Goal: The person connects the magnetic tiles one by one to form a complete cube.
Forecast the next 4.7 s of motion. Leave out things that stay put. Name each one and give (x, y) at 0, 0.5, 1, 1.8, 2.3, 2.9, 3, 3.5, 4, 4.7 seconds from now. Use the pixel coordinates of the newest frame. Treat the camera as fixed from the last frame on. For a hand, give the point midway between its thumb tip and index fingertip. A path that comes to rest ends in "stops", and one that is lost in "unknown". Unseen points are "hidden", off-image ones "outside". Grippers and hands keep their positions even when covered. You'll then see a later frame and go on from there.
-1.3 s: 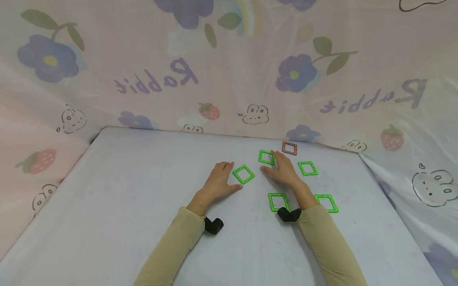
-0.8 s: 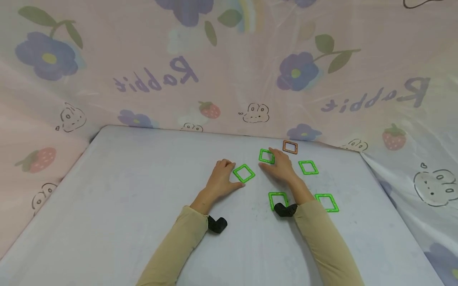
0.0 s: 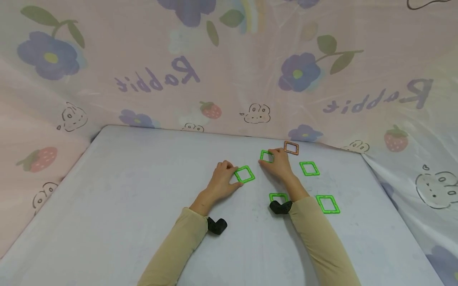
green square magnetic tile: (245, 174) (243, 177) (240, 178) stops
green square magnetic tile: (268, 157) (268, 160) (263, 165) (257, 170) (255, 171) (251, 175) (249, 175) (249, 177) (249, 176) (248, 172)
right hand: (267, 156) (267, 159) (263, 162) (258, 165) (257, 167) (254, 171) stops

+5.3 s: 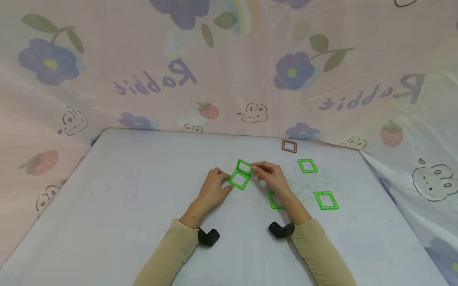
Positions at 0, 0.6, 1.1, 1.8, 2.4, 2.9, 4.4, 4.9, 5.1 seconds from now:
green square magnetic tile: (278, 200) (278, 200) (278, 200) (278, 200) (278, 200) (279, 199) (264, 186) (262, 181) (259, 177)
left hand: (234, 182) (235, 185) (234, 174) (238, 173) stops
right hand: (254, 166) (254, 164) (252, 163) (252, 167) (262, 179) (270, 194) (261, 184) (260, 178) (260, 175)

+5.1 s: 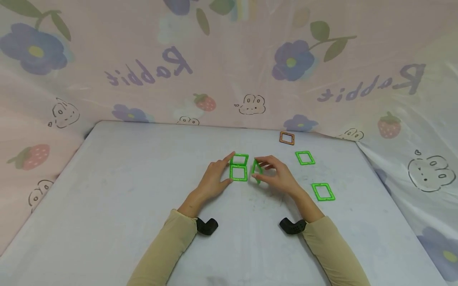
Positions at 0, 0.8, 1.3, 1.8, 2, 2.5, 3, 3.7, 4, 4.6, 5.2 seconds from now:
green square magnetic tile: (239, 160) (239, 160) (240, 160) (240, 160) (240, 160) (240, 161) (237, 161) (234, 162) (234, 164) stops
green square magnetic tile: (257, 171) (253, 168) (250, 168) (248, 168) (249, 168) (249, 168) (249, 167) (247, 163) (245, 162) (242, 160) (241, 160)

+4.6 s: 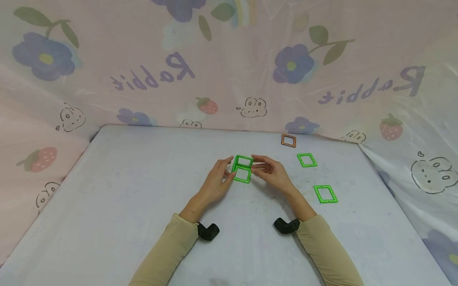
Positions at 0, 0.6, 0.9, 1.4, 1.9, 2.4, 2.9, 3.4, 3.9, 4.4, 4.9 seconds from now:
right hand: (255, 164) (253, 165) (253, 166) (252, 166) (254, 164) (261, 160) (268, 160) (277, 159) (288, 156) (296, 156) (306, 152)

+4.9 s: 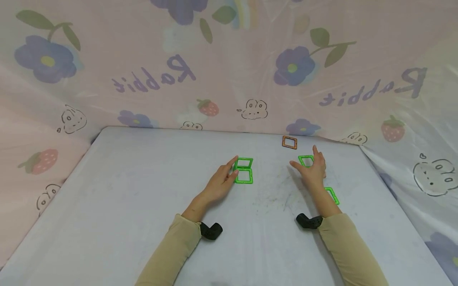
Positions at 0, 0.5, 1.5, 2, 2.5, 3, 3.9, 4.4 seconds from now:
green square magnetic tile: (308, 161) (308, 161) (308, 162) (308, 162) (307, 162) (305, 160) (299, 158) (295, 156)
right hand: (307, 154) (308, 154) (310, 158) (310, 158) (311, 158) (308, 157) (301, 154) (297, 150)

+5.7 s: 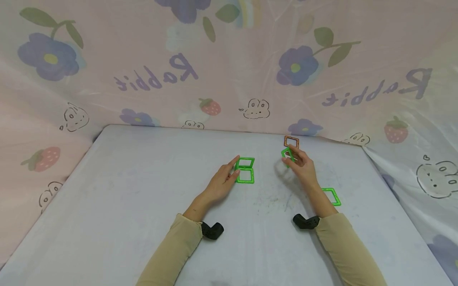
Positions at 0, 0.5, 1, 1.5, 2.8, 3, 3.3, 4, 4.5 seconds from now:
green square magnetic tile: (288, 157) (284, 158) (278, 160) (273, 162) (263, 167) (261, 169) (260, 170) (257, 170) (256, 171)
right hand: (289, 153) (285, 154) (281, 156) (277, 158) (266, 166) (265, 168) (264, 168) (261, 170) (259, 169)

